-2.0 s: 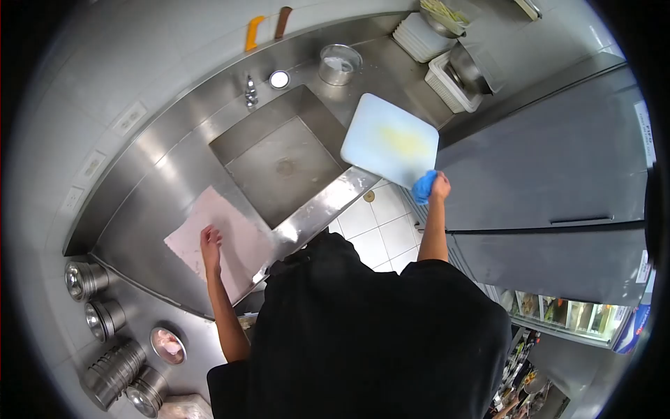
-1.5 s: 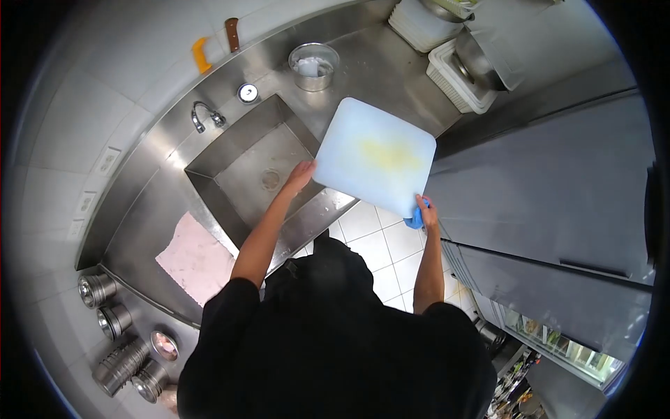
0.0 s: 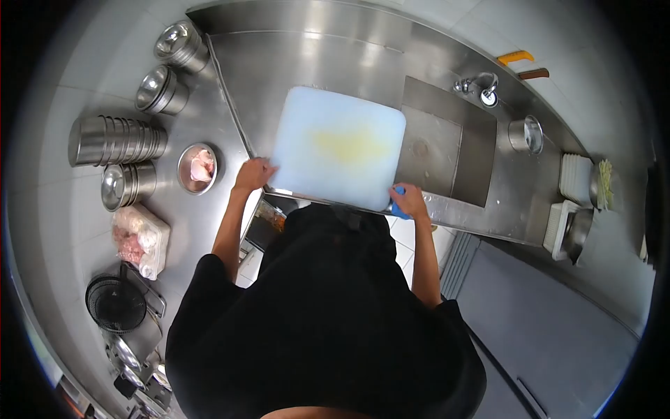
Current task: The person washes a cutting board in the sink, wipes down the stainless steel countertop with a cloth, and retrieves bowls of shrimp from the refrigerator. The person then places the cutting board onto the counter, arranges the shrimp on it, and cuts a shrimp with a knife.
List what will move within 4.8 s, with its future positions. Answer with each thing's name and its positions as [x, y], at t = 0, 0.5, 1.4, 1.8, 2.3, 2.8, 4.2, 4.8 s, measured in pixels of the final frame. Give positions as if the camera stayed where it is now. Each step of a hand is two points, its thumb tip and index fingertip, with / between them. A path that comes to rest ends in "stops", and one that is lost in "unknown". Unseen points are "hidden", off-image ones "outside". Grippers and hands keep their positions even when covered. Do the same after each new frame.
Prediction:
blue cloth: [399, 203] [303, 153] [394, 149] [298, 107] [444, 203] [523, 227] [531, 131] [530, 198]
small steel pot: [526, 135] [526, 135] [526, 135] [526, 135] [526, 135] [526, 135] [533, 157] [527, 154]
left hand: [274, 169]/[266, 170] [275, 171]/[272, 148] [295, 175]/[273, 147] [295, 177]/[274, 148] [306, 175]/[296, 150] [488, 184]/[482, 179] [523, 166]/[514, 163] [510, 156]/[506, 152]
right hand: [390, 193]/[397, 186] [285, 177]/[283, 160] [389, 165]/[385, 146] [293, 130]/[287, 111] [454, 200]/[460, 190] [524, 227]/[534, 229] [525, 131]/[532, 125] [535, 200]/[541, 200]

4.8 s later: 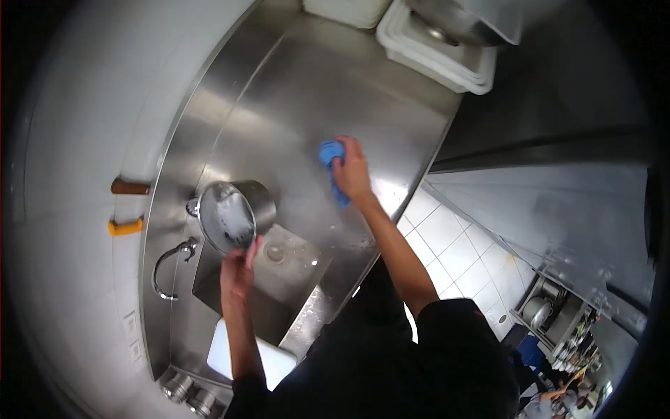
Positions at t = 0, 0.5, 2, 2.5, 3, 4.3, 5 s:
blue cloth: [334, 166] [420, 129] stops
small steel pot: [236, 215] [231, 143] [224, 142] stops
large steel colander: [455, 21] [455, 21] [323, 140] [339, 160] [339, 160] [339, 160] [332, 165]
white perforated plastic basket: [492, 16] [492, 16] [455, 14] [466, 28] [340, 40] [452, 28] [449, 29]
cream plastic basket: [438, 47] [438, 47] [438, 47] [449, 37] [461, 27] [460, 15] [456, 15]
left hand: [240, 252]/[243, 237] [237, 164]/[241, 168] [297, 230]/[291, 207] [279, 218]/[239, 217] [313, 164]/[277, 148] [454, 47]/[439, 44] [299, 225]/[289, 215]
right hand: [337, 160]/[340, 141] [428, 107]/[440, 95] [496, 63]/[495, 69] [511, 133]/[509, 135] [456, 55]/[464, 51] [484, 60]/[484, 44] [405, 119]/[407, 119]

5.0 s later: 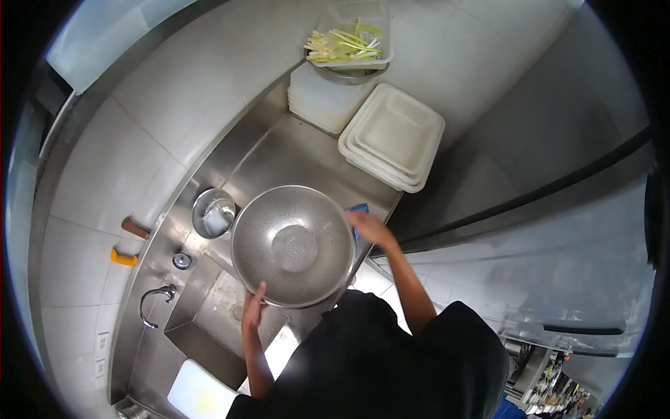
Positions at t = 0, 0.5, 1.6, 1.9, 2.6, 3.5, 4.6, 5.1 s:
blue cloth: [359, 218] [359, 218] [379, 195] [384, 169] [361, 158] [328, 161] [257, 293] [364, 166]
large steel colander: [293, 246] [382, 166] [417, 113] stops
left hand: [265, 286]/[258, 279] [349, 212]/[352, 207] [383, 143]/[381, 141] [375, 152]/[370, 147] [360, 149]/[361, 136] [342, 169]/[325, 152] [253, 297]/[247, 290] [357, 173]/[344, 157]
right hand: [347, 217]/[351, 216] [363, 242]/[367, 228] [367, 210]/[380, 194] [374, 181]/[382, 166] [389, 175]/[389, 164] [350, 188]/[346, 172] [272, 310]/[265, 301] [381, 185]/[384, 175]

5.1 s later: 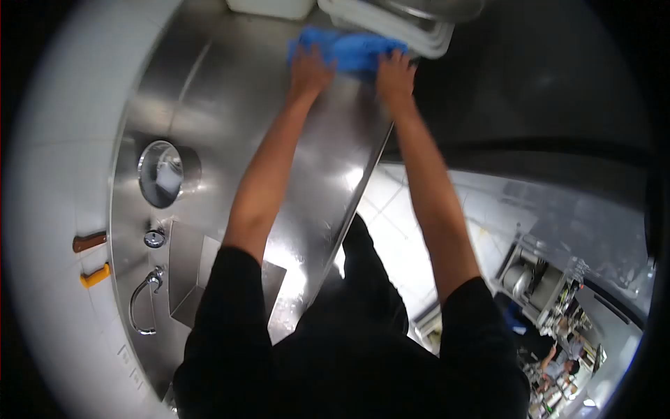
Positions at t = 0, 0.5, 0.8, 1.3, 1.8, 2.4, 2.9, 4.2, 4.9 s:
blue cloth: [349, 50] [318, 107] [302, 141] [234, 296] [251, 346] [267, 363] [192, 343] [317, 222] [323, 202]

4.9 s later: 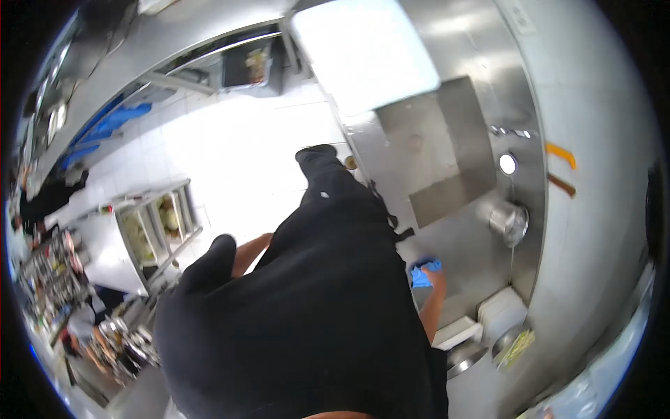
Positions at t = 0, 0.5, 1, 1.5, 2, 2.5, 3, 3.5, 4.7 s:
grey refrigerator door: [369, 401] [369, 401] [369, 401] [369, 401] [328, 381] outside [435, 350] [465, 310] [405, 336]
small steel bowl of shrimp: hidden hidden hidden hidden hidden hidden [379, 369] [379, 369] [352, 326]
left hand: [286, 238]/[284, 240] [267, 133]/[275, 146] [265, 182]/[271, 188] [221, 234]/[220, 233] [206, 238]/[205, 238] [247, 204]/[249, 200] [331, 328]/[365, 328] [353, 296]/[368, 279] [340, 319]/[347, 310]
right hand: [423, 269]/[435, 269] [424, 307]/[426, 307] outside outside outside [303, 400]/outside [327, 369]/[333, 384] [373, 363]/[373, 360] [363, 353]/[362, 350]

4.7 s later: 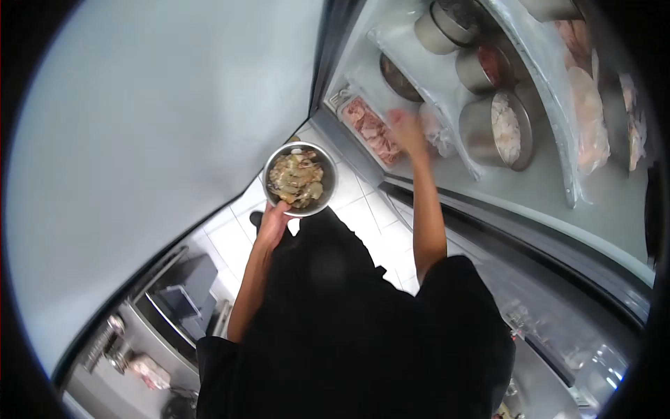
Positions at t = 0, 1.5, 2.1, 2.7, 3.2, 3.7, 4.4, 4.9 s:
grey refrigerator door: [157, 126] [157, 126] [157, 126] [157, 126] [121, 239] [58, 362] stops
small steel bowl of shrimp: [299, 179] [161, 318] [137, 342] [100, 307] [90, 282] stops
large steel bowl of shrimp: [399, 78] [302, 194] [137, 292] [109, 265] [109, 265] [109, 265] [112, 268] [113, 271]
left hand: [288, 205]/[287, 188] [181, 325]/[177, 312] [154, 341]/[150, 336] [111, 305]/[112, 300] [100, 283]/[100, 278] [113, 287]/[116, 280] [118, 290]/[119, 283] [121, 293]/[119, 286]
right hand: [389, 119]/[389, 120] [335, 212]/[333, 207] [161, 287]/[167, 287] [109, 255]/[116, 246] [203, 231]/[207, 216] [109, 281]/[108, 274] [117, 290]/[117, 282] [86, 252]/[86, 243]

